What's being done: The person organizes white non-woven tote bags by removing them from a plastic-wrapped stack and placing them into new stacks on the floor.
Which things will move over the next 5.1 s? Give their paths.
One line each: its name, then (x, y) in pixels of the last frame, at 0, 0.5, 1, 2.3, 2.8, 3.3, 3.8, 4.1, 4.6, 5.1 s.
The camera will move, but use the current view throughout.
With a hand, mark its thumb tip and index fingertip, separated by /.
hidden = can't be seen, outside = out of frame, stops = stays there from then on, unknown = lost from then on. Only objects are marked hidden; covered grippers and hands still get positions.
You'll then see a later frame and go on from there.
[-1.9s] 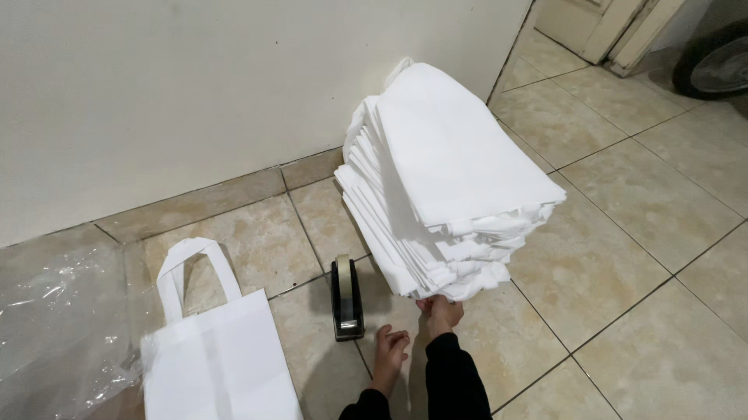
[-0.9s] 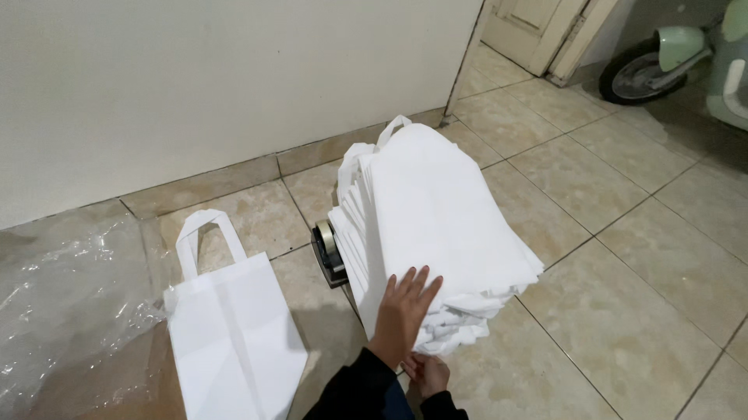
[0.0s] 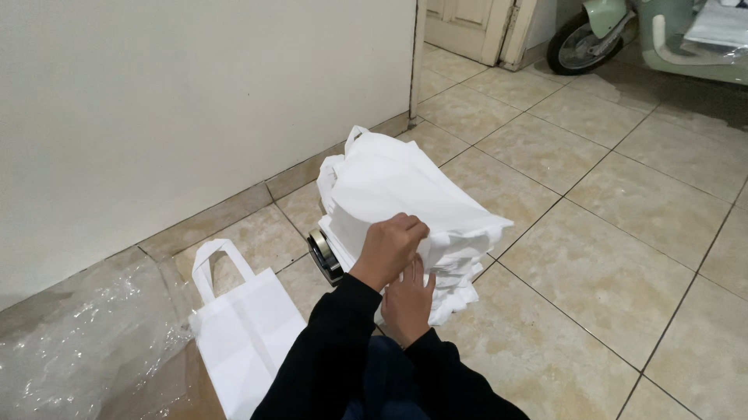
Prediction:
white tote bag: (409, 196) (341, 233) (253, 365) (278, 351) (294, 349) (290, 352) (288, 350) (290, 348) (289, 350) (279, 335)
left hand: (423, 239)/(425, 242) (149, 291)/(144, 287) (155, 346)/(157, 337) (243, 385)/(216, 384) (241, 401)/(226, 391) (249, 418)/(237, 412) outside/(236, 416) (256, 416)/(246, 405) (257, 416)/(250, 407) (284, 378)/(272, 363)
right hand: (391, 294)/(395, 268) (374, 317)/(417, 273) (280, 363)/(279, 345) (296, 342)/(306, 314) (327, 353)/(329, 322) (332, 365)/(332, 336) (328, 363)/(334, 335) (329, 361)/(330, 337) (329, 363)/(329, 345) (322, 344)/(321, 331)

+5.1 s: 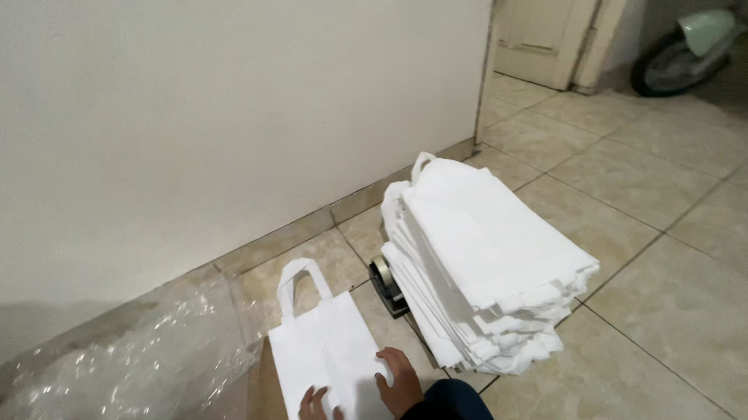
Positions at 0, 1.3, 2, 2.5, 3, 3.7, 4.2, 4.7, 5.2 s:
white tote bag: (333, 359) (306, 322) (306, 322) (306, 322) (306, 322) hidden hidden hidden hidden
white tote bag: (497, 236) (479, 226) (367, 331) (338, 416) (343, 399) (332, 364) (327, 350) (328, 350) (338, 350)
left hand: (338, 408)/(327, 390) (462, 270)/(466, 271) (226, 326)/(220, 320) (288, 391)/(300, 383) (290, 371)/(310, 361) (300, 309)/(296, 298) (279, 287)/(277, 277) (309, 271)/(297, 265) (314, 272)/(283, 280)
right hand: (381, 377)/(379, 362) (465, 330)/(468, 312) (394, 336)/(413, 299) (361, 399)/(358, 384) (366, 361)/(369, 352) (360, 353)/(357, 343) (350, 329)/(351, 306) (359, 330)/(342, 313) (341, 332)/(349, 315)

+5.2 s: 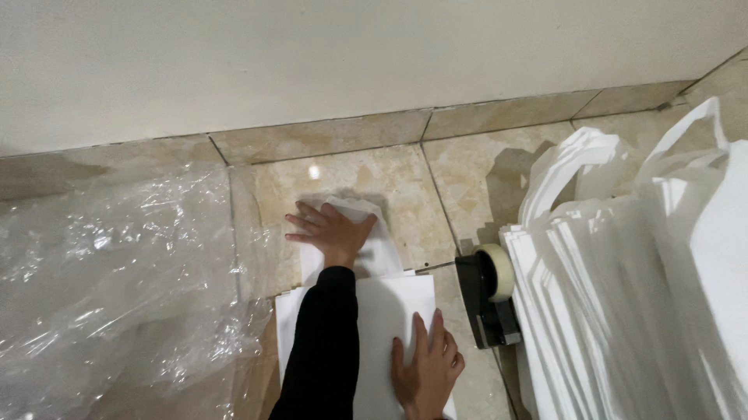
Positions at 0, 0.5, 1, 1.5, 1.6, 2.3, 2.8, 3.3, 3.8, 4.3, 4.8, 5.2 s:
white tote bag: (374, 344) (362, 363) (347, 361) stops
white tote bag: (725, 257) (725, 257) (725, 257) (725, 306) (739, 321) outside outside outside (742, 393) outside outside outside
left hand: (376, 221)/(321, 210) (345, 247)/(330, 255) outside outside outside outside unknown
right hand: (399, 347)/(417, 322) (395, 355)/(419, 333) outside outside outside outside outside outside outside outside outside outside

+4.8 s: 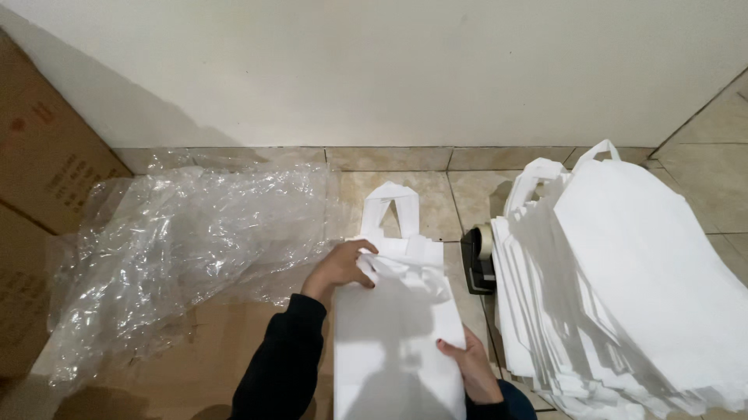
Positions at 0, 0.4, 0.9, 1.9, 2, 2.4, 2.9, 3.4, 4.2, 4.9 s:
white tote bag: (395, 338) (397, 333) (403, 303) (406, 280) (407, 281) (402, 280) (405, 266) (397, 299) stops
white tote bag: (649, 262) (649, 262) (649, 262) (649, 262) (649, 262) (649, 262) (649, 262) (649, 262) (617, 327) (412, 404)
left hand: (373, 295)/(375, 259) (367, 293)/(387, 300) (388, 239)/(390, 237) (425, 206)/(410, 192) (424, 207)/(410, 193) (424, 204)/(409, 191) (421, 214)/(410, 189) (547, 309)/(560, 272) outside (372, 403)/(369, 372)
right hand: (439, 346)/(442, 326) (434, 339)/(430, 330) (436, 292)/(439, 286) (420, 294)/(423, 267) (412, 285)/(423, 264) (406, 275)/(423, 257) (406, 277)/(424, 260) (495, 332)/(501, 337) (659, 366)/(685, 365) (499, 387)/(504, 366)

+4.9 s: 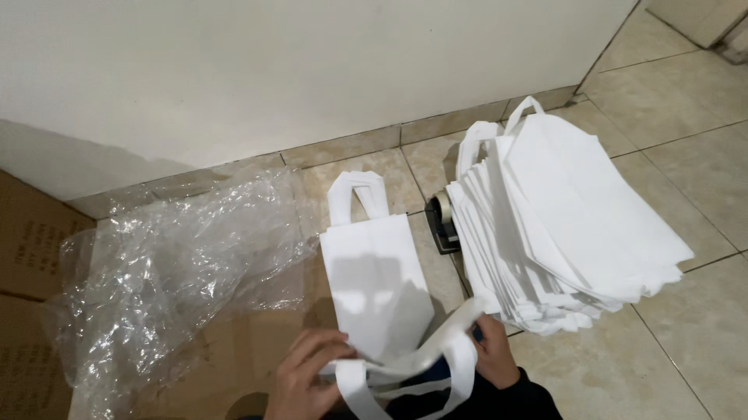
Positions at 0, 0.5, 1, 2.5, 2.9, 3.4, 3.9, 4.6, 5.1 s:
white tote bag: (403, 362) (373, 299) (379, 287) (376, 294) (376, 286) (375, 285) (371, 271) (375, 279) (373, 278)
left hand: (360, 377)/(353, 356) (336, 214)/(342, 217) (343, 198)/(340, 214) (393, 319)/(385, 293) (400, 375)/(397, 333) (386, 344)/(392, 344) (367, 320)/(370, 320) (394, 341)/(395, 339) (391, 343)/(395, 335)
right hand: (458, 337)/(460, 319) (417, 275)/(412, 273) (403, 251)/(412, 241) (422, 293)/(436, 281) (425, 333)/(429, 310) (422, 337)/(415, 330) (413, 332)/(437, 312) (428, 313)/(432, 320) (431, 308)/(428, 309)

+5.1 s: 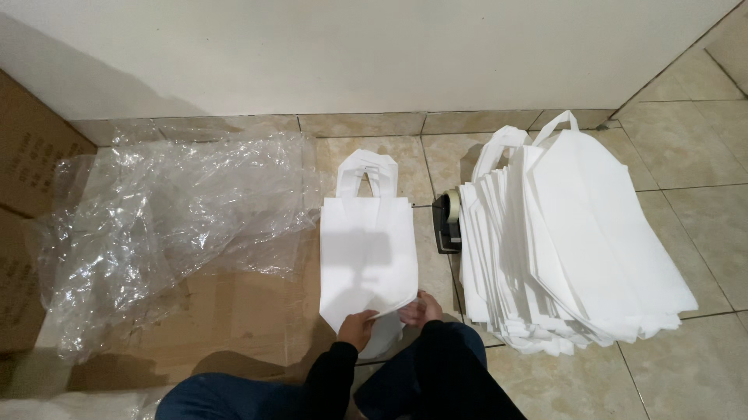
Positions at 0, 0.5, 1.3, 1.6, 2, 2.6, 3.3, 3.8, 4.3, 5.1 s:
left hand: (375, 326)/(381, 319) (365, 316)/(370, 312) (370, 329)/(376, 320) (369, 320)/(371, 316) (372, 322)/(374, 318) (384, 357)/(382, 322) (358, 318)/(364, 311) (373, 357)/(375, 338) (360, 348)/(369, 330) (369, 362)/(368, 341)
right hand: (421, 299)/(418, 301) (407, 314)/(414, 316) (421, 303)/(421, 303) (399, 317)/(414, 310) (413, 306)/(415, 302) (409, 310)/(410, 308) (396, 317)/(409, 313) (410, 302)/(415, 299) (401, 309)/(400, 301) (411, 307)/(423, 295)

